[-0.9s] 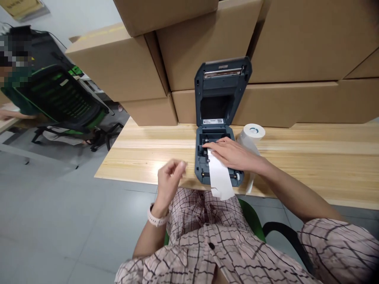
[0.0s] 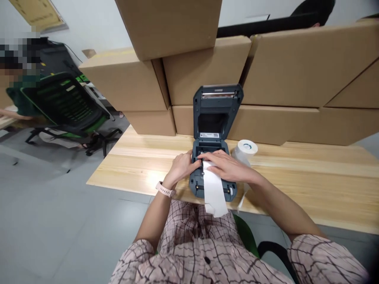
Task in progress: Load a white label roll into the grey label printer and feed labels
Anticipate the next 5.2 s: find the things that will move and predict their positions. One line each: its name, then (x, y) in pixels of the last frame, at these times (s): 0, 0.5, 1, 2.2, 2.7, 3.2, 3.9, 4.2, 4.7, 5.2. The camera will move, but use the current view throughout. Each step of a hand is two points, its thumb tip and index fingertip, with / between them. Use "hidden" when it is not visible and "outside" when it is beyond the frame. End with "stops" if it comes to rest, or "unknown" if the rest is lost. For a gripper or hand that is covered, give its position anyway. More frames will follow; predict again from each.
grey label printer: (212, 142) (210, 143) (212, 143) (209, 141) (210, 140) (211, 140) (211, 140) (212, 139) (212, 163) (212, 163)
wide white label roll: (245, 152) (245, 152) (245, 152) (209, 159) (208, 157) stops
small narrow white paper roll: (209, 160) (284, 172) (260, 169) stops
left hand: (197, 159)/(196, 156) (194, 160)/(197, 159) (194, 159)/(198, 157) (194, 159)/(198, 155) (194, 159)/(198, 154) (194, 159)/(198, 158) (194, 162)/(186, 148) (195, 184)/(184, 163) (184, 166)/(178, 147) (202, 176)/(188, 156)
right hand: (207, 165)/(197, 158) (287, 179)/(281, 157) (264, 163)/(262, 142) (210, 171)/(204, 155) (203, 166)/(204, 151) (198, 199)/(198, 177) (216, 195)/(208, 170) (253, 82)/(237, 78) (234, 175)/(218, 161) (223, 179)/(238, 156)

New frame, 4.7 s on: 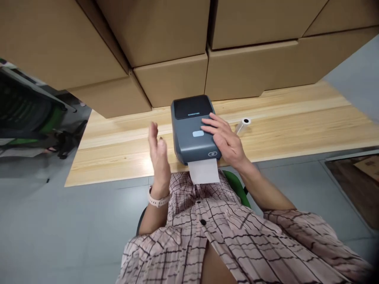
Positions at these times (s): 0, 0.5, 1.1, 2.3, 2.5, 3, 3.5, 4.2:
grey label printer: (195, 130) (197, 131) (196, 129) (196, 131) (196, 132) (196, 117) (190, 107) (190, 106)
left hand: (164, 139)/(153, 121) (187, 145)/(169, 130) (192, 172)/(193, 179) (177, 160)/(172, 141) (173, 160)/(170, 142) (156, 126)/(158, 107) (182, 130)/(175, 117) (177, 134)/(179, 123)
right hand: (218, 133)/(199, 125) (209, 142)/(220, 116) (212, 141)/(221, 117) (226, 148)/(219, 125) (223, 149)/(217, 125) (232, 118)/(221, 74) (199, 24)/(200, 0) (192, 135)/(179, 115)

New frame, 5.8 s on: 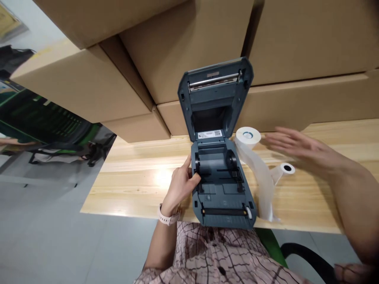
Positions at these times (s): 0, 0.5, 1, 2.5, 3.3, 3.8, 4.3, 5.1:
grey label printer: (214, 150) (215, 148) (214, 149) (213, 148) (213, 148) (214, 157) (213, 153) (217, 189)
small narrow white paper roll: (284, 170) (288, 174) (344, 274) (215, 185) (218, 183) stops
left hand: (195, 177)/(197, 155) (196, 177)/(195, 154) (196, 177)/(198, 156) (205, 173)/(199, 154) (204, 171)/(196, 152) (221, 221)/(186, 181) (219, 221)/(187, 183) (213, 218)/(181, 176)
right hand: (272, 155)/(266, 136) (281, 180)/(272, 169) (302, 278)/(245, 237) (222, 218)/(210, 209) (224, 218)/(214, 213) (261, 249)/(259, 239) (254, 35)/(226, 51) (242, 214)/(226, 203)

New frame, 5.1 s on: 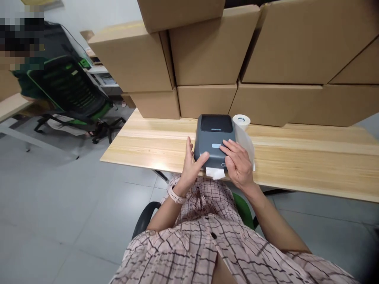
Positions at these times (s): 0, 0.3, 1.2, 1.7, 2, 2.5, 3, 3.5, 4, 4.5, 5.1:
grey label printer: (214, 140) (216, 139) (216, 138) (217, 138) (216, 139) (216, 139) (219, 132) (218, 120) (217, 118) (216, 120) (217, 124)
small narrow white paper roll: (214, 142) (214, 142) (214, 142) (214, 142) (214, 142) (214, 142) (214, 142) (214, 142) (215, 140) (213, 141) (287, 148)
left hand: (209, 153)/(189, 137) (212, 151)/(190, 137) (211, 155)/(193, 139) (195, 163)/(188, 148) (208, 166)/(190, 145) (217, 167)/(188, 148) (216, 167)/(190, 144) (214, 168)/(194, 145) (215, 169)/(196, 146) (205, 138)/(200, 122) (202, 141)/(200, 121)
right hand: (228, 157)/(219, 147) (228, 159)/(219, 148) (233, 162)/(222, 148) (225, 154)/(214, 145) (225, 160)/(215, 147) (219, 159)/(215, 146) (242, 117)/(231, 91) (254, 34)/(231, 50) (215, 124)/(215, 129) (212, 141)/(209, 142) (287, 157)/(282, 141)

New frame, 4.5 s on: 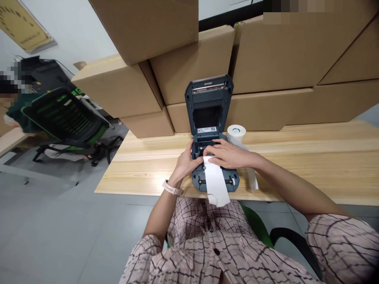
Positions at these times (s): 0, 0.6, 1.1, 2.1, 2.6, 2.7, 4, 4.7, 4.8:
wide white label roll: (236, 135) (236, 135) (236, 135) (233, 142) (211, 153) stops
small narrow white paper roll: (210, 160) (291, 165) (261, 152) stops
left hand: (201, 157)/(194, 139) (198, 160)/(193, 138) (199, 159)/(194, 139) (198, 159)/(192, 139) (197, 158)/(193, 139) (197, 158)/(193, 139) (205, 162)/(196, 147) (208, 175)/(192, 153) (207, 180)/(217, 156)
right hand: (209, 160)/(206, 160) (293, 171)/(283, 154) (264, 158)/(258, 141) (234, 162)/(219, 149) (209, 164)/(206, 152) (208, 163)/(204, 152) (218, 194)/(207, 173) (228, 79)/(223, 73) (229, 78)/(223, 74)

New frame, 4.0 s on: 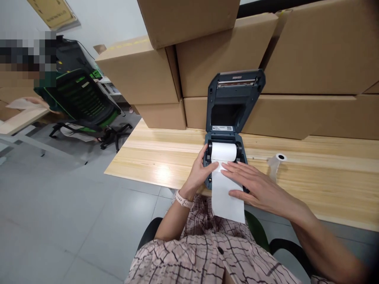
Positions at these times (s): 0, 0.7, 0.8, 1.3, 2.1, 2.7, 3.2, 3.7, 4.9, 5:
grey label printer: (226, 134) (226, 135) (226, 134) (227, 134) (227, 159) (227, 159) (227, 160) (226, 161) (231, 151) (231, 145)
left hand: (218, 160)/(209, 143) (219, 174)/(204, 149) (217, 178)/(232, 156) (239, 203)/(243, 177) (218, 168)/(198, 150) (218, 177)/(204, 157) (230, 207)/(227, 212) (230, 205)/(227, 211) (197, 158)/(204, 140) (200, 143)/(204, 130)
right hand: (228, 194)/(218, 172) (259, 74)/(254, 67) (262, 73)/(254, 68) (271, 70)/(257, 74) (243, 179)/(242, 162) (241, 178)/(253, 156) (246, 181)/(233, 168) (233, 180)/(229, 166) (271, 174)/(264, 140) (268, 155)/(268, 119)

